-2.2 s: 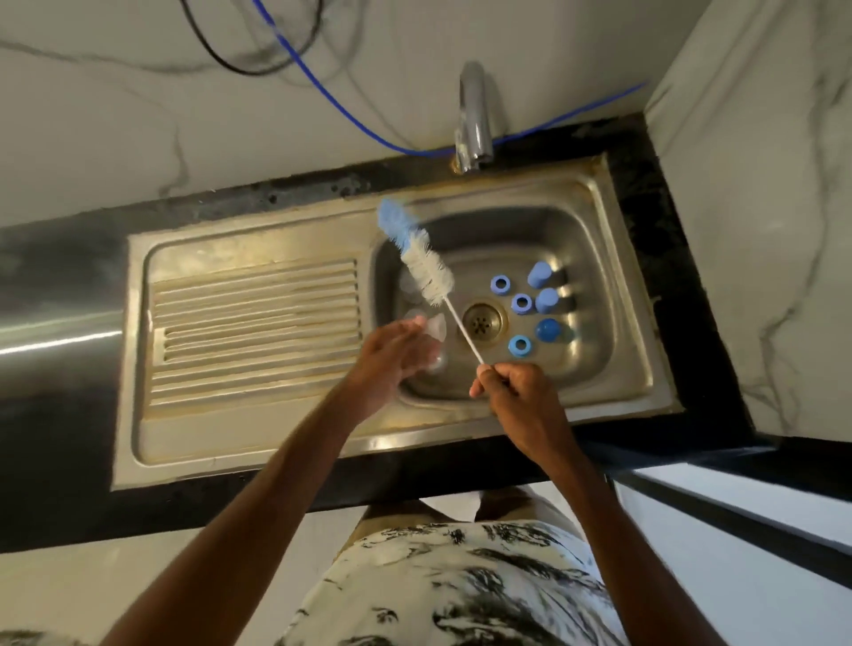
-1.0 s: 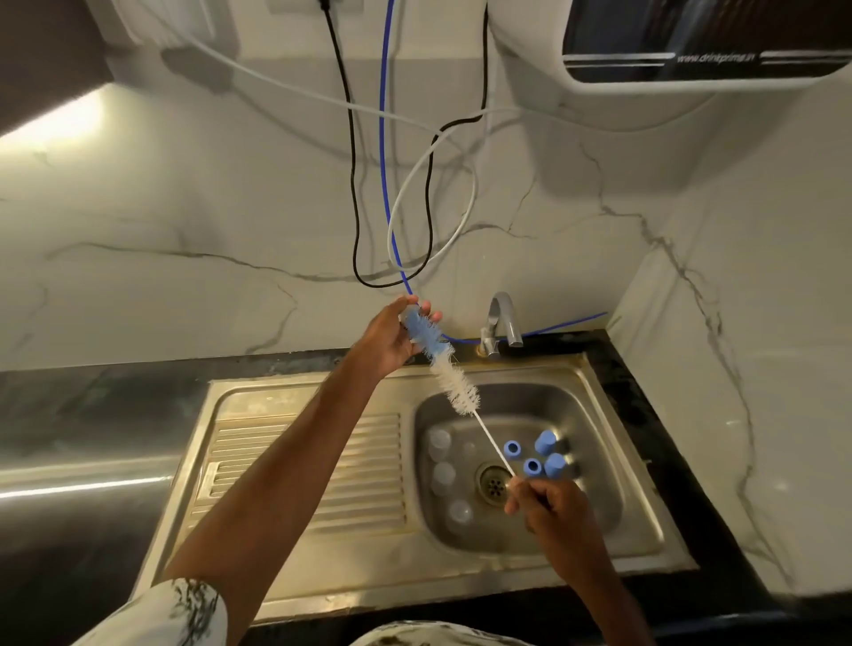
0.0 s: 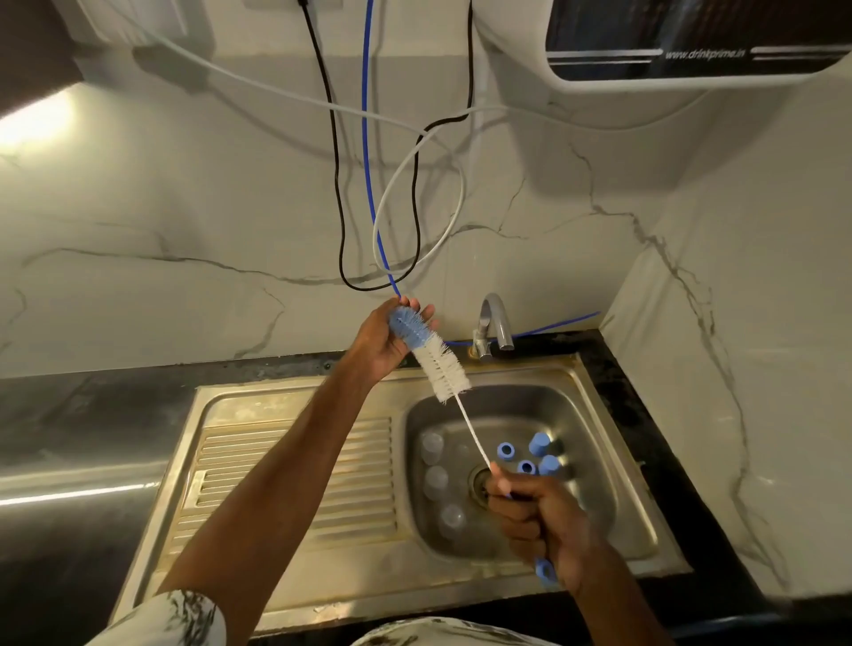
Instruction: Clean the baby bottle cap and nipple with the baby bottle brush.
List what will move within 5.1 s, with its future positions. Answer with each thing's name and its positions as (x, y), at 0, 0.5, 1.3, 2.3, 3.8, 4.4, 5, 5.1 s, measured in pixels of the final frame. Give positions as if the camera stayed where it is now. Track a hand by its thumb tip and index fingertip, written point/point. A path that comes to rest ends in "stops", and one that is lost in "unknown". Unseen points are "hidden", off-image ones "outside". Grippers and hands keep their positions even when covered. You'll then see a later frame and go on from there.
blue and white bottle brush: (450, 381) (451, 371) (448, 369) (455, 364) (459, 367) (466, 344) (444, 362) (455, 360)
clear bottle nipple: hidden hidden hidden (396, 301) (391, 289) (435, 341) (431, 356) (431, 359)
left hand: (406, 306)/(413, 307) (387, 305)/(396, 307) (391, 300)/(399, 306) (391, 285)/(400, 290) (383, 271)/(397, 274) (427, 334)/(439, 331) (429, 353)/(441, 345) (432, 353)/(445, 344)
right hand: (482, 476)/(499, 495) (520, 449)/(515, 466) (523, 451)/(520, 481) (522, 443)/(515, 465) (523, 449)/(528, 483) (515, 442)/(499, 453) (502, 453)/(484, 478) (504, 454)/(487, 476)

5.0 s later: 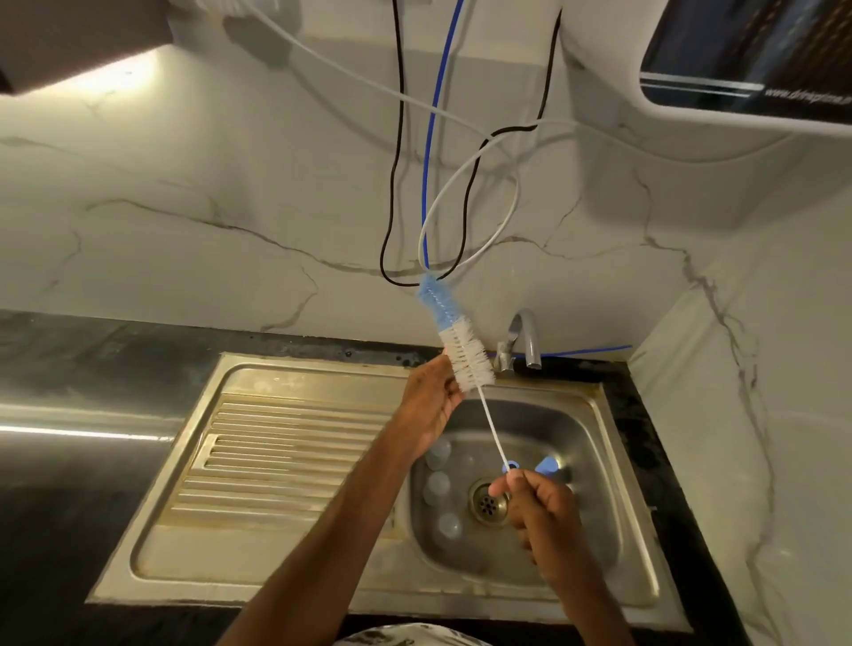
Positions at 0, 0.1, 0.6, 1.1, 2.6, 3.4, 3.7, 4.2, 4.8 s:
blue and white bottle brush: (473, 370) (484, 370) (472, 361) (491, 343) (480, 353) (471, 357) (486, 352) (493, 352) (478, 353)
clear bottle nipple: (460, 362) (459, 365) (467, 363) (476, 360) (460, 356) (445, 349) (465, 360) (481, 367) (457, 354)
left hand: (457, 358)/(470, 353) (461, 358)/(475, 352) (461, 366)/(479, 363) (467, 351)/(489, 356) (463, 359)/(465, 352) (449, 350)/(448, 340) (461, 362)/(467, 357) (481, 368)/(484, 362) (458, 361)/(457, 349)
right hand: (517, 472)/(496, 495) (520, 473)/(499, 493) (509, 466)/(490, 483) (520, 452)/(502, 463) (515, 463)/(495, 471) (510, 464)/(494, 476) (518, 461)/(501, 470) (526, 462)/(508, 468) (519, 465)/(503, 473)

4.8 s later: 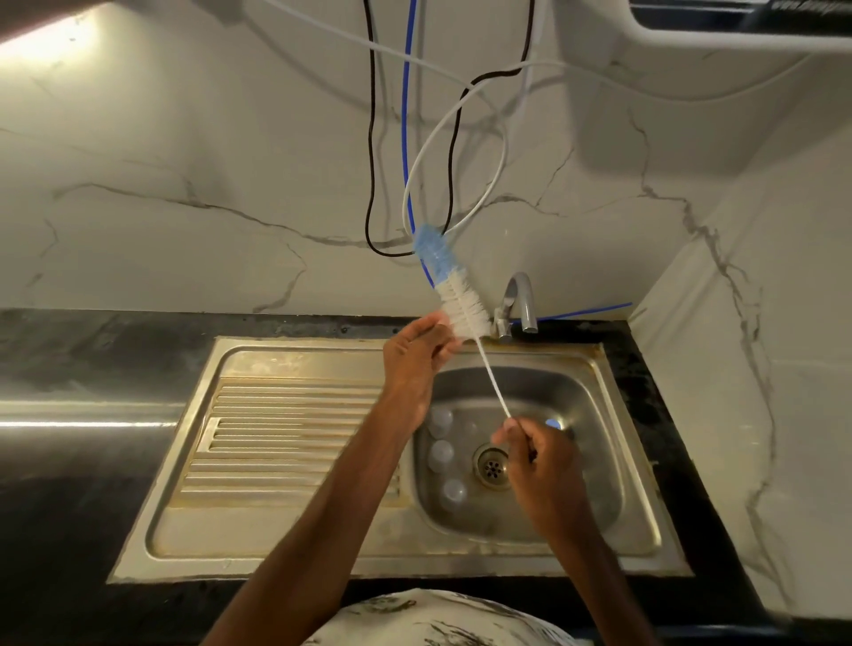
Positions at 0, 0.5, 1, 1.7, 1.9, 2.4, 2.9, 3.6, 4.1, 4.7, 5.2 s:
blue and white bottle brush: (470, 321) (483, 325) (474, 322) (478, 326) (462, 344) (490, 328) (485, 344) (526, 391) (546, 405) (565, 417) (576, 423)
clear bottle nipple: (449, 324) (462, 336) (459, 334) (466, 343) (442, 343) (476, 349) (467, 356) (499, 474) hidden hidden hidden
left hand: (450, 330)/(448, 318) (457, 341)/(460, 332) (463, 345)/(455, 330) (463, 351)/(467, 337) (439, 342)/(444, 328) (474, 353)/(476, 341) (462, 357)/(471, 350) (499, 480)/(493, 480) (497, 471)/(498, 473) (510, 508)/(512, 476) (528, 503)/(536, 483)
right hand: (516, 431)/(500, 440) (517, 429)/(500, 441) (519, 427)/(502, 440) (520, 422)/(505, 439) (512, 440)/(497, 452) (531, 426)/(517, 442) (524, 445)/(508, 462) (563, 480)/(548, 488) (575, 484)/(562, 489) (593, 490)/(581, 497) (603, 498)/(590, 503)

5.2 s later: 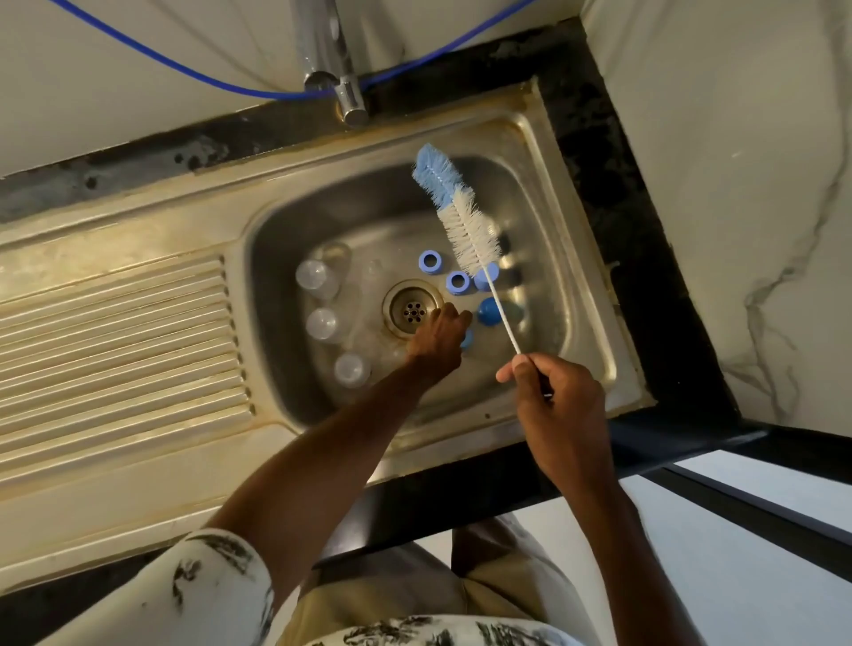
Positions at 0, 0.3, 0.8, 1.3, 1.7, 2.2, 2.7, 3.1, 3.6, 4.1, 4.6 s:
blue and white bottle brush: (477, 250) (489, 221) (100, 186) outside outside outside hidden outside outside outside outside
sky-blue bottle cap ring: (463, 338) (430, 326) (67, 177) outside outside outside outside outside outside (121, 52) (118, 75)
left hand: (456, 348)/(464, 320) (445, 343)/(437, 317) outside/(96, 168) unknown
right hand: (523, 361)/(505, 372) (541, 376)/(515, 389) (286, 422)/(288, 492) (135, 499)/(143, 590) (80, 495)/(39, 593) (8, 506)/outside outside (102, 308)/(84, 409) (115, 281)/(105, 375) (15, 314)/outside (69, 244)/(130, 348)

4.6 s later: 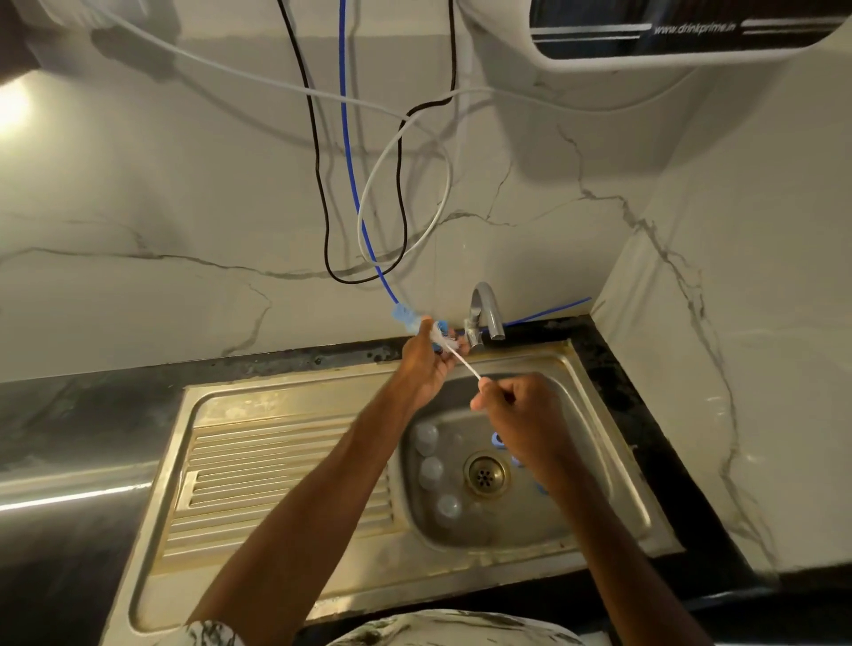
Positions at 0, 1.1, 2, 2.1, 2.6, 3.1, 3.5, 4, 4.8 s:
blue and white bottle brush: (445, 344) (427, 370) (420, 364) (416, 372) (433, 351) (407, 366) (421, 352) (416, 343) (426, 324)
sky-blue bottle cap ring: (439, 332) (397, 325) (382, 326) (375, 327) (358, 349) (425, 380) (420, 375) (399, 348) (415, 337)
left hand: (430, 322)/(449, 336) (390, 319)/(404, 330) (381, 317)/(389, 329) (370, 319)/(378, 332) (377, 344)/(375, 354) (438, 394)/(436, 371) (413, 368)/(424, 353) (392, 337)/(405, 334) (410, 327)/(425, 329)
right hand: (486, 379)/(482, 412) (477, 420)/(463, 454) (469, 411)/(469, 445) (466, 418)/(474, 454) (484, 410)/(480, 439) (463, 438)/(461, 451) (476, 431)/(464, 436) (469, 425)/(449, 439) (464, 413)/(451, 431)

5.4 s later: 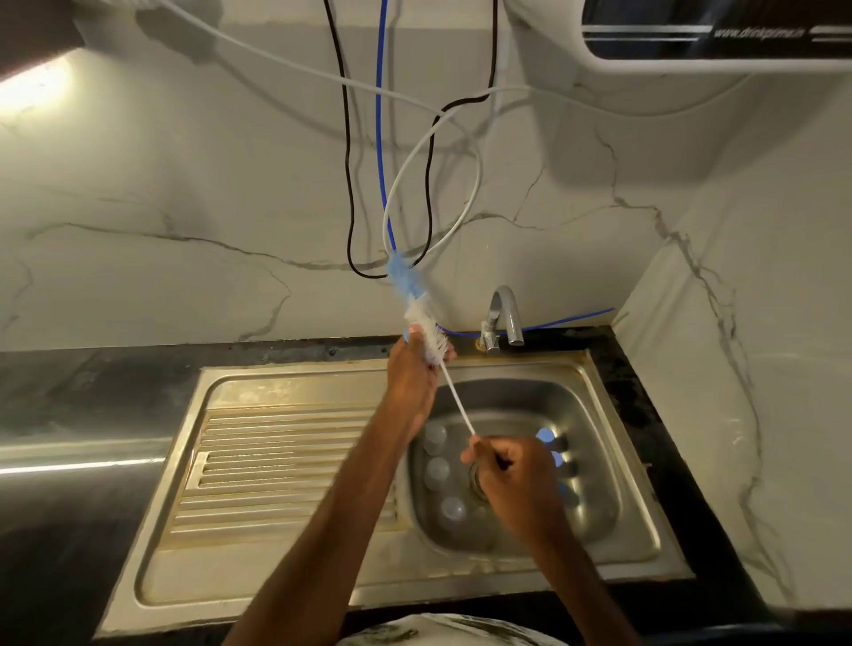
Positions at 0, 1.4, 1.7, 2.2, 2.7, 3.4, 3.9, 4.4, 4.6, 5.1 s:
blue and white bottle brush: (435, 345) (449, 321) (421, 353) (433, 346) (443, 324) (454, 332) (440, 355) (445, 343) (441, 358) (440, 361)
sky-blue bottle cap ring: (414, 338) (432, 341) (404, 353) (415, 353) (456, 367) (439, 350) (432, 363) (436, 360) (433, 364) (403, 334)
left hand: (415, 330)/(433, 331) (414, 333)/(436, 330) (387, 334)/(416, 329) (402, 333)/(420, 338) (445, 344)/(470, 352) (436, 348)/(444, 336) (433, 359)/(430, 347) (444, 358)/(434, 348) (433, 352)/(431, 347) (411, 330)/(408, 332)
right hand: (475, 439)/(463, 456) (481, 421)/(469, 441) (467, 444)/(457, 470) (473, 434)/(462, 461) (486, 416)/(475, 440) (493, 421)/(483, 448) (495, 439)/(496, 474) (496, 425)/(506, 461) (490, 442)/(503, 480) (481, 448)/(491, 486)

